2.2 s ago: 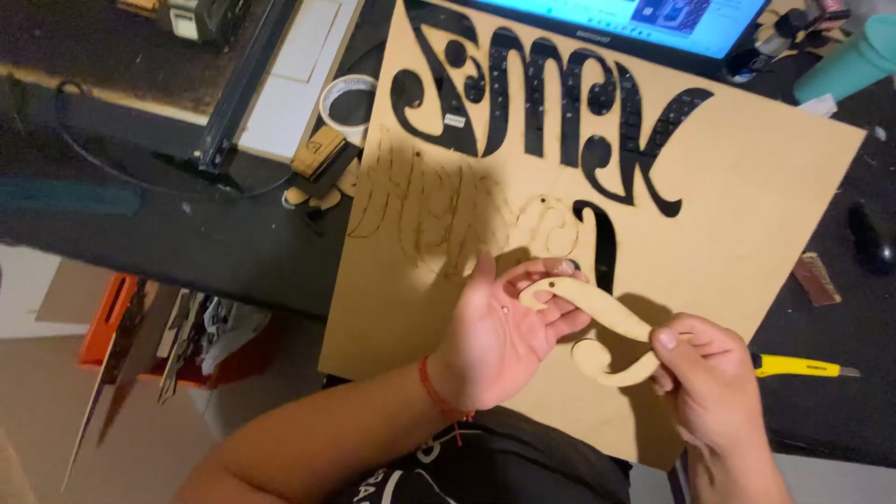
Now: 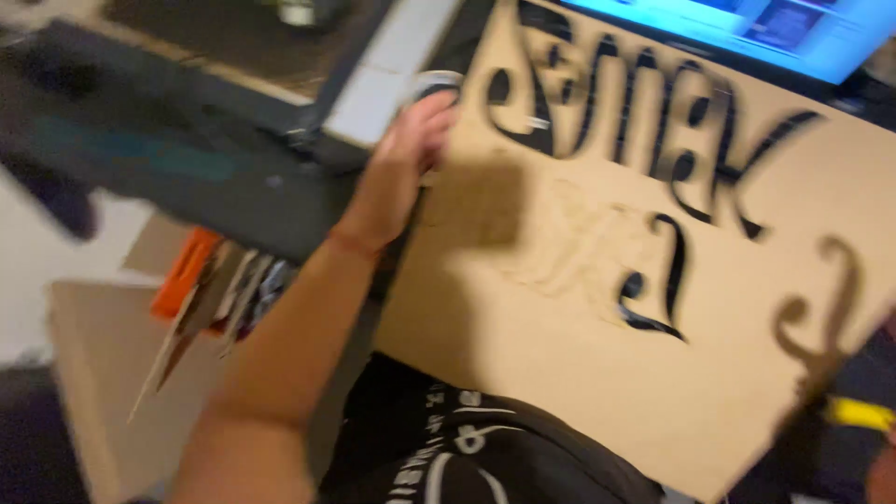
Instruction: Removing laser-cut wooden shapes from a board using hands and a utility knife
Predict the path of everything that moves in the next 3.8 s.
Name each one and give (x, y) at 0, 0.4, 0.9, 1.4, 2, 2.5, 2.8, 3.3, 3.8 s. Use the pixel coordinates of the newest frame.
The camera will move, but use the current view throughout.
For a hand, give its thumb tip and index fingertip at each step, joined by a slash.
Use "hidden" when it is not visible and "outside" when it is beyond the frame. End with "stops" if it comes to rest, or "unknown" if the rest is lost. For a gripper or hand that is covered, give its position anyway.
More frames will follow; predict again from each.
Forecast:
laser-cut wooden board: (630, 252) (546, 228) (567, 202) (571, 223) (563, 211) (605, 208) (595, 213) (591, 215) (589, 217)
left hand: (421, 107)/(462, 95) (399, 198)/(405, 166) (416, 182)/(427, 147) (426, 189)/(429, 150) (419, 188)/(424, 151) (422, 202)/(413, 162) (424, 202)/(418, 163) (432, 201)/(404, 154) (431, 204)/(403, 156)

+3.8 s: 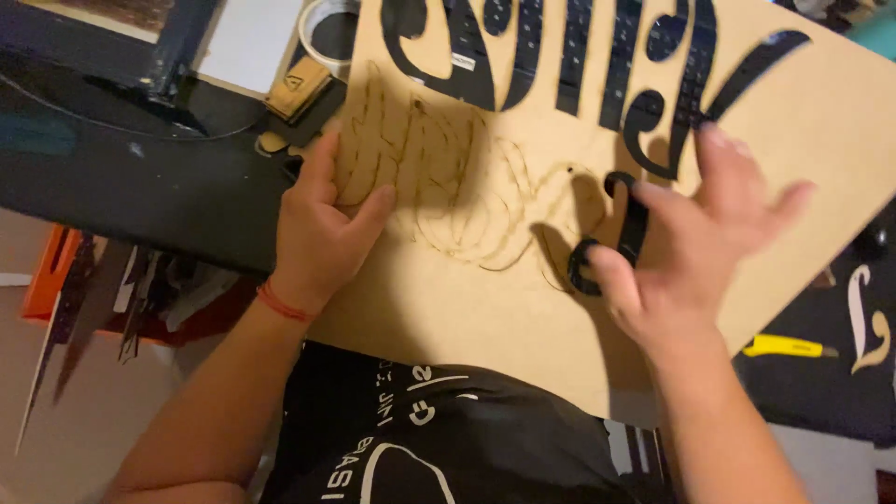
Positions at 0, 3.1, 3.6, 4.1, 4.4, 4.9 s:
laser-cut wooden board: (581, 203) (533, 200) (544, 204) (550, 210) (530, 202) (511, 177)
yellow utility knife: (787, 346) (749, 340) (729, 337) (698, 333) (541, 278) (486, 192)
left hand: (386, 185)/(347, 120) (367, 196)/(360, 150) (373, 207)/(366, 199) (368, 196)/(373, 192) (356, 189)/(361, 202) (357, 181)/(325, 205)
right hand: (596, 248)/(622, 186) (770, 339)/(760, 323) unknown

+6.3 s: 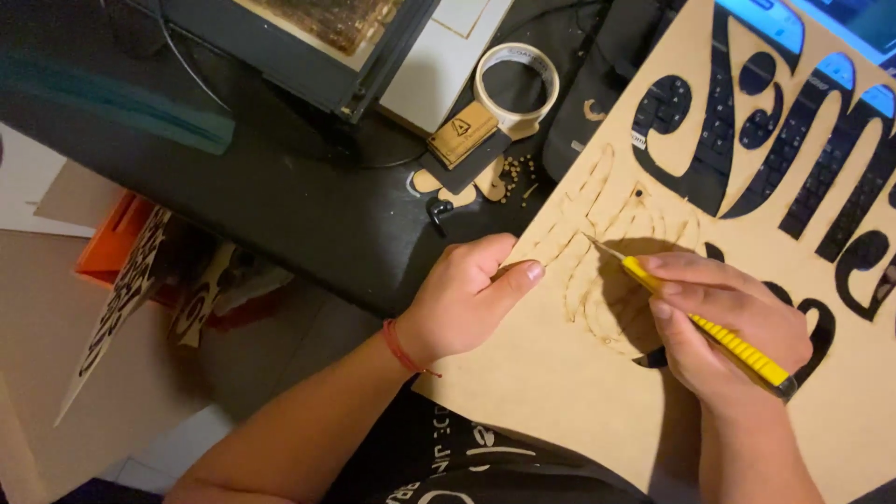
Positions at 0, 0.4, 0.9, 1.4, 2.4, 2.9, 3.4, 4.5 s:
laser-cut wooden board: (707, 273) (708, 272) (727, 287) (720, 292) (725, 295) (719, 290) (721, 288) (755, 288)
yellow utility knife: (700, 319) (729, 324) (850, 388) (799, 413) (619, 371) (613, 367) (608, 374) (775, 343)
left hand: (534, 267)/(480, 280) (535, 266)/(481, 280) (527, 260)/(477, 277) (536, 265)/(492, 282) (545, 262)/(520, 290) (534, 261)/(506, 286) (534, 260)/(499, 282) (537, 271)/(505, 294)
right hand: (647, 298)/(655, 294) (696, 315)/(708, 305) outside/(877, 392) (757, 385)/(801, 377) (600, 331)/(613, 326) (607, 328)/(608, 327) (599, 334)/(610, 336) (731, 305)/(743, 291)

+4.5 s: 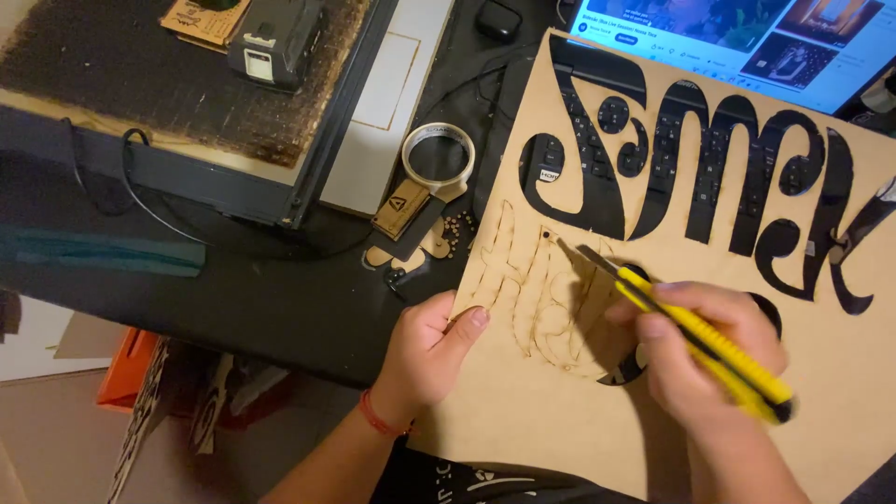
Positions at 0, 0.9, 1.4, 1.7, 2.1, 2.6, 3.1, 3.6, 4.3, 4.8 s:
laser-cut wooden board: (672, 287) (658, 277) (658, 276) (652, 274) (649, 275) (653, 278) (662, 282) (645, 278) stops
yellow utility knife: (693, 336) (604, 354) (602, 354) (594, 351) (588, 353) (591, 359) (676, 345) (684, 294) (675, 308) (664, 318)
left hand: (482, 313)/(459, 341) (482, 315)/(459, 342) (482, 316)/(457, 343) (481, 315)/(457, 342) (481, 314)/(460, 343) (483, 317)/(462, 343) (481, 318)/(456, 344) (481, 316)/(455, 342) (482, 317)/(444, 339) (481, 315)/(436, 338)
right hand: (647, 310)/(656, 294) (586, 318)/(590, 313) (586, 316)/(588, 316) (591, 312)/(584, 316) (590, 311)/(574, 320) (584, 323)/(580, 326) (641, 330)/(643, 312) (630, 287)/(626, 274) (628, 294)/(632, 294) (626, 303)/(631, 300)

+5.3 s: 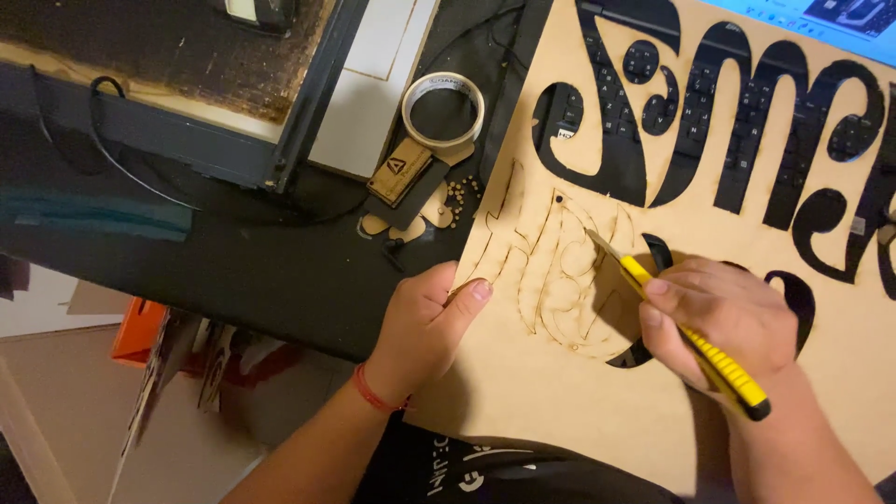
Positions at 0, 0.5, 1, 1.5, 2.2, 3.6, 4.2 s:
yellow utility knife: (683, 329) (745, 309) (707, 275) (708, 274) (709, 271) (719, 298) (687, 288)
right hand: (647, 298)/(656, 299) (690, 293)/(701, 272) (646, 267)/(648, 251) (649, 267)/(648, 256) (649, 268)/(648, 249) (668, 286)/(665, 270) (632, 277)/(634, 263)

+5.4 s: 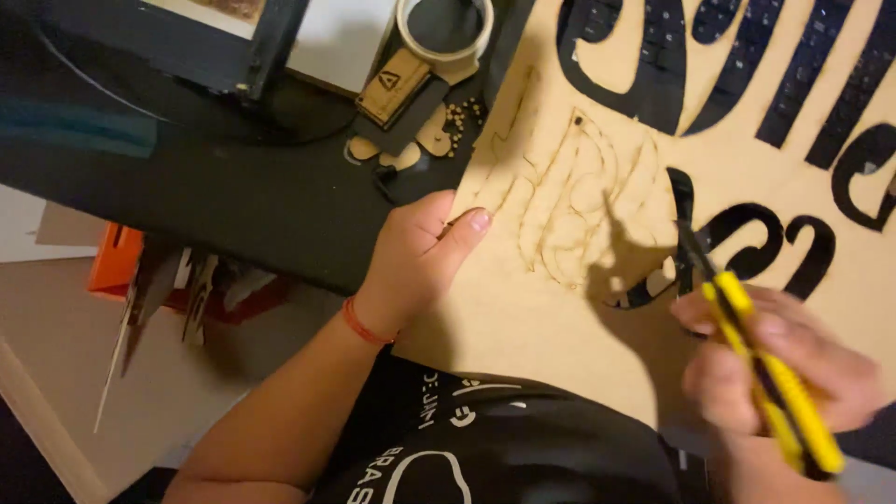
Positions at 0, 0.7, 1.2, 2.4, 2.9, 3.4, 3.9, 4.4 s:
laser-cut wooden board: (686, 224) (698, 213) (700, 206) (693, 202) (691, 203) stops
yellow utility knife: (763, 357) (731, 354) (773, 298) (777, 301) (777, 304) (762, 323) (749, 330) (760, 353)
left hand: (480, 217)/(430, 243) (476, 219)/(462, 247) (475, 217)/(437, 248) (474, 219)/(442, 250) (475, 219)/(434, 251) (474, 220)/(445, 250) (472, 219)/(466, 241) (473, 218)/(458, 244)
right hand: (741, 332)/(713, 324) (689, 324)/(700, 308) (723, 289)/(718, 268) (706, 298)/(707, 275) (705, 295)/(710, 276) (700, 298)/(711, 286) (694, 305)/(715, 301) (714, 331)/(728, 316)

